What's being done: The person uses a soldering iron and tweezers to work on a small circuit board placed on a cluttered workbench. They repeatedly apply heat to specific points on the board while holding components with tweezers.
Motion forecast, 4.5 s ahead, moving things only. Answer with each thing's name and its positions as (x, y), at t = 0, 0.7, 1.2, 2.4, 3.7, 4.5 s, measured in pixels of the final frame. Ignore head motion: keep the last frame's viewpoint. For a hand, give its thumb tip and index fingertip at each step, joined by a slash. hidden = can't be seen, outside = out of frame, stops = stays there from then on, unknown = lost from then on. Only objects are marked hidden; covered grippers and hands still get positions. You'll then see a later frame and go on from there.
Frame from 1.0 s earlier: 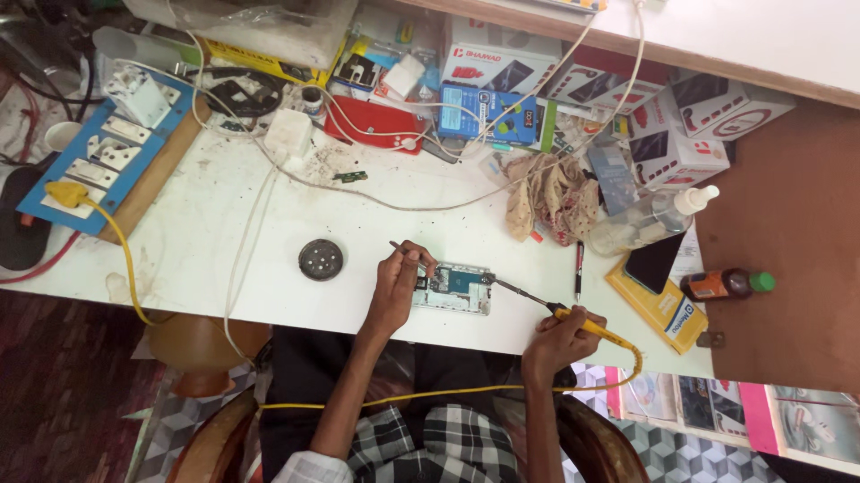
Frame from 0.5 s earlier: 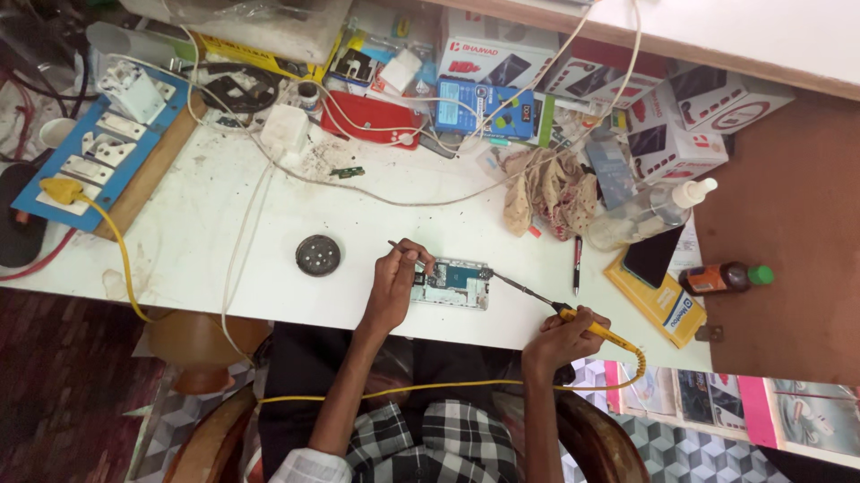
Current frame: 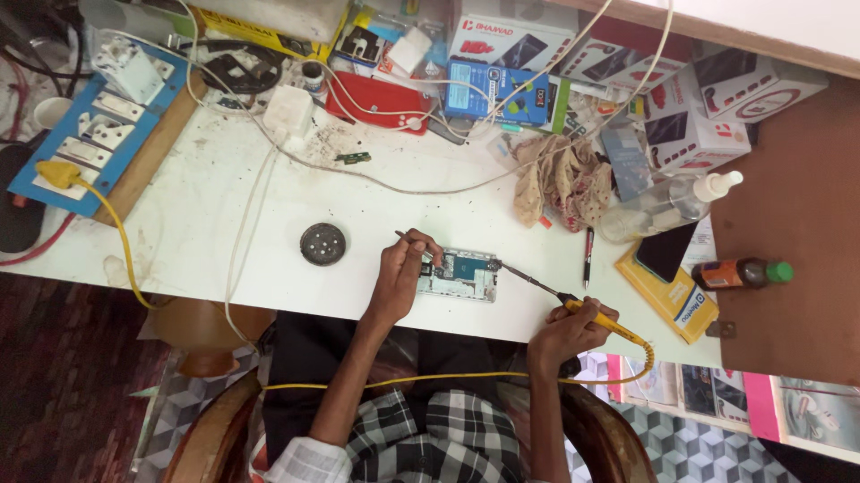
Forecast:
yellow soldering iron: (574, 305) (574, 305) (577, 309) (572, 306) (543, 291) (551, 289)
metal tweezers: (417, 247) (414, 244) (415, 245) (415, 246) (416, 250) (400, 235)
left hand: (421, 240)/(437, 255) (418, 238)/(434, 255) (419, 241)/(433, 257) (419, 241)/(434, 258) (417, 241)/(434, 255) (389, 221)/(412, 230)
right hand: (596, 301)/(587, 304) (599, 304)/(589, 307) (602, 307)/(591, 309) (594, 301)/(585, 305) (566, 280)/(553, 287) (572, 282)/(559, 291)

